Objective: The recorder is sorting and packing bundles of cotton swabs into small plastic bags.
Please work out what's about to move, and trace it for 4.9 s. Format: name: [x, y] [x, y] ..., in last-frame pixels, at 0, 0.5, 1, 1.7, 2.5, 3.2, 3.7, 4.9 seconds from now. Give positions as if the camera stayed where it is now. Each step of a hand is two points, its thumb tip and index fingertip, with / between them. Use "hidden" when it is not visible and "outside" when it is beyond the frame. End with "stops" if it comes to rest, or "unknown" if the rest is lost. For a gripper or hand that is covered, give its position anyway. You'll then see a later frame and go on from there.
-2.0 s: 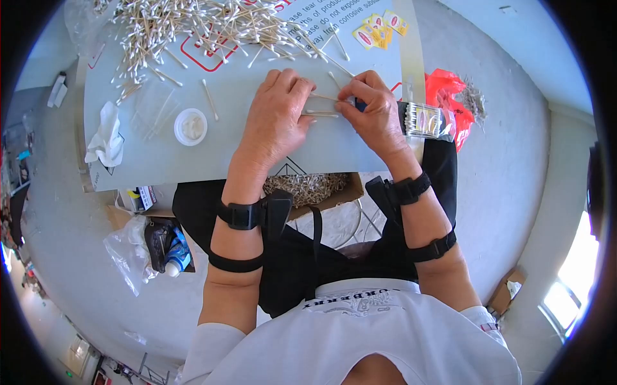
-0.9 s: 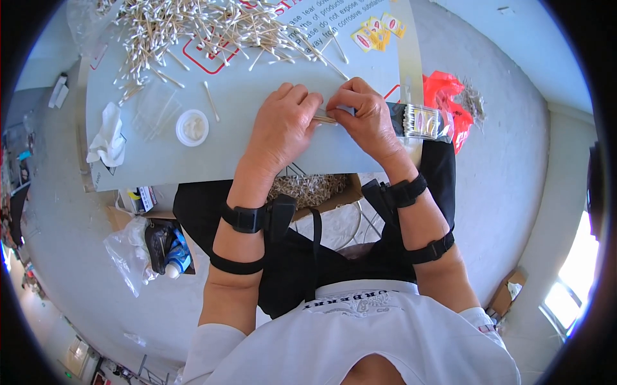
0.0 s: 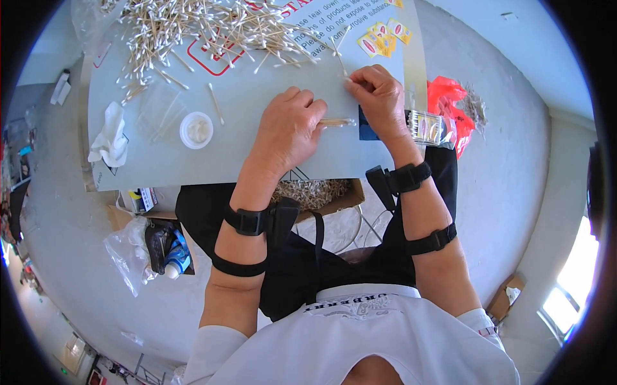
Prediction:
left hand: [317, 128]/[317, 119] [315, 128]/[316, 118] [316, 128]/[317, 118] [318, 126]/[315, 118] [318, 130]/[318, 120] [319, 129]/[319, 121] [322, 128]/[323, 106] [322, 129]/[321, 114]
right hand: [350, 86]/[354, 82] [348, 69]/[353, 66] [339, 54]/[340, 45] [345, 100]/[352, 95] [375, 66]/[379, 63] [400, 79]/[406, 84] [330, 103]/[332, 98] [305, 65]/[307, 58]

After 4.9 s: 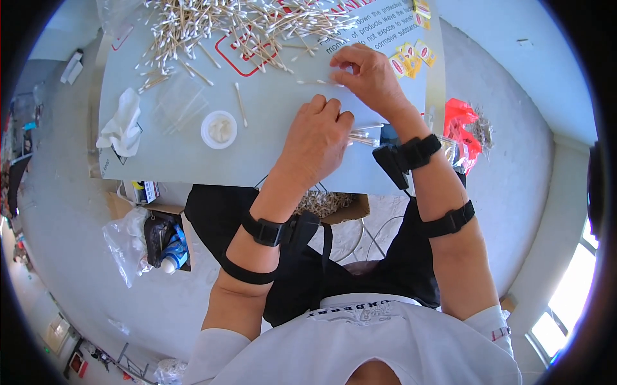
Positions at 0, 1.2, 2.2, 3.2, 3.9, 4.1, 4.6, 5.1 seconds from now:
bundle of wooden cotton swabs: [359, 137] [358, 136] [360, 130] [349, 116] [348, 118] [346, 119] [348, 121] [341, 117]
left hand: [342, 141]/[343, 127] [343, 141]/[345, 127] [360, 155]/[360, 113] [327, 106]/[318, 81] [304, 112]/[312, 96] [300, 124]/[311, 110] [296, 127]/[303, 119] [291, 127]/[284, 111]
right hand: [333, 76]/[336, 70] [333, 49]/[337, 47] [377, 113]/[379, 103] [374, 114]/[378, 101] [359, 143]/[364, 139] [359, 140]/[364, 135] [361, 150]/[365, 145] [357, 133]/[358, 129]

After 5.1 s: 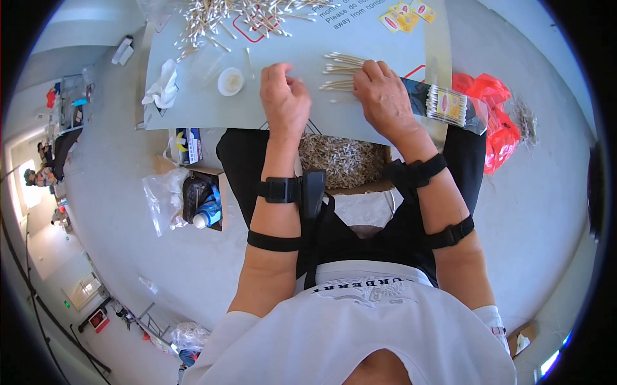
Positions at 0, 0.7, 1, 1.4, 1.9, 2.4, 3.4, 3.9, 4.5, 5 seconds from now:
dark flat guide strip: [415, 95] [415, 95] [415, 95] [415, 95] [415, 95] [415, 95] [415, 95] hidden hidden [431, 100]
bundle of wooden cotton swabs: [343, 73] [349, 71] [349, 71] [359, 75] [352, 83] [378, 85] [377, 83] [390, 90] stops
left hand: [298, 83]/[291, 69] [284, 60]/[283, 53] [335, 45]/[339, 45] [367, 99]/[359, 56] [328, 68]/[310, 45] [366, 70]/[353, 44] [339, 66]/[318, 45] [367, 59]/[362, 38] [396, 117]/[391, 74] [394, 115]/[390, 73]
right hand: [361, 88]/[361, 84] [366, 138]/[370, 135] [361, 144]/[366, 140] [398, 80]/[397, 71] [392, 68]/[388, 52] [406, 74]/[410, 60] [403, 82]/[408, 67] [416, 78]/[413, 63] [402, 108]/[404, 80] [442, 96]/[455, 70]

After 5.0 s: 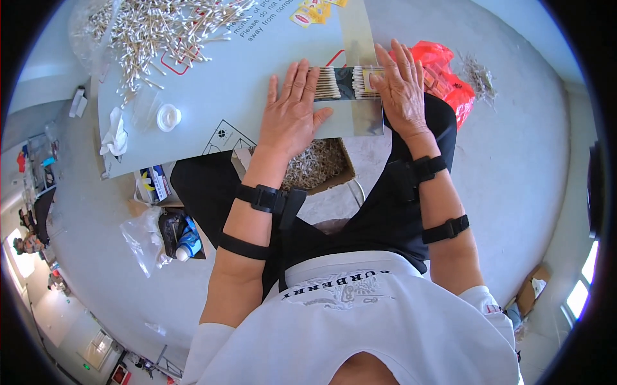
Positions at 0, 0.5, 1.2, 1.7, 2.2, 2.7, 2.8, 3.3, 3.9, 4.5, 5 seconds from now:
dark flat guide strip: [346, 83] [346, 83] [304, 84] [303, 85] [313, 85] [310, 87] [334, 86] [331, 79] stops
bundle of wooden cotton swabs: [323, 83] [323, 83] [347, 82] [346, 83] [361, 83] [367, 84] [369, 83] hidden hidden hidden hidden
second bundle of wooden cotton swabs: hidden hidden hidden hidden hidden hidden hidden hidden [238, 57] [233, 61] [229, 66]
left hand: [328, 108]/[314, 68] [329, 108]/[315, 68] [360, 109]/[348, 68] [341, 72]/[321, 46] [340, 63]/[335, 45] [343, 61]/[340, 48] [312, 66]/[307, 56] [219, 90]/[217, 84] [224, 82]/[225, 78] [226, 90]/[222, 82] [230, 91]/[219, 76]
right hand: [371, 75]/[379, 45] [371, 85]/[375, 58] [370, 84]/[372, 59] [392, 62]/[380, 71] [394, 63]/[386, 79] [402, 66]/[398, 73] [404, 61]/[411, 59] [198, 62]/[207, 40] [263, 55]/[264, 50] [253, 57]/[254, 55] [290, 137]/[292, 129]

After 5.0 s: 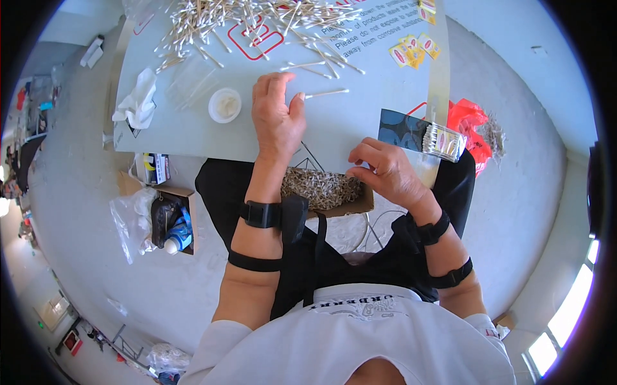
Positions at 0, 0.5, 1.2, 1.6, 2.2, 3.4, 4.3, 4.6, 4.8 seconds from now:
second bundle of wooden cotton swabs: [307, 69] [313, 73] [341, 102] [337, 108] [340, 98] [353, 107] [356, 95] [356, 91] [353, 102]
left hand: [298, 96]/[293, 76] [292, 91]/[288, 59] [328, 104]/[329, 102] [332, 112]/[332, 103] [305, 83]/[315, 61] [352, 115]/[349, 100] [352, 108]/[341, 77] stops
right hand: [353, 168]/[358, 161] [359, 95]/[359, 83] [353, 107]/[359, 104] [335, 66]/[339, 62] [361, 93]/[362, 92] [359, 98]/[360, 94] [346, 53]/[347, 48] [318, 50]/[327, 47] [302, 50]/[315, 47]

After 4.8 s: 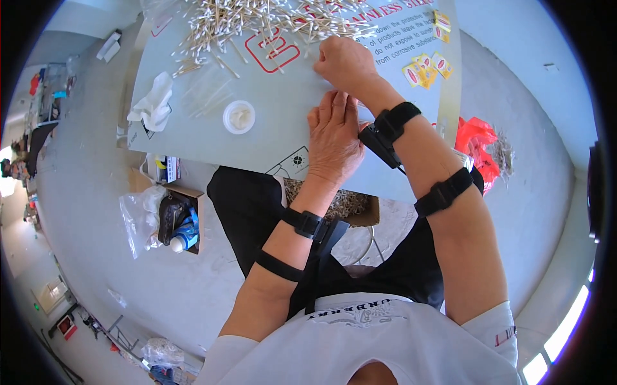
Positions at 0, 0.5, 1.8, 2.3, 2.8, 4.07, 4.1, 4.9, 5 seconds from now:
second bundle of wooden cotton swabs: [362, 120] [365, 109] [375, 128] [371, 132] [368, 135] stops
left hand: [359, 125]/[351, 96] [362, 126]/[352, 96] [355, 111]/[351, 90] [369, 156]/[359, 112] [370, 155]/[354, 112] [326, 53]/[328, 34] [327, 53]/[329, 34] [323, 52]/[321, 52] [324, 54]/[322, 54]
right hand: [315, 65]/[328, 62] [353, 60]/[357, 59] [413, 111]/[403, 95] [414, 115]/[405, 99] [384, 125]/[385, 119] [390, 125]/[393, 124] stops

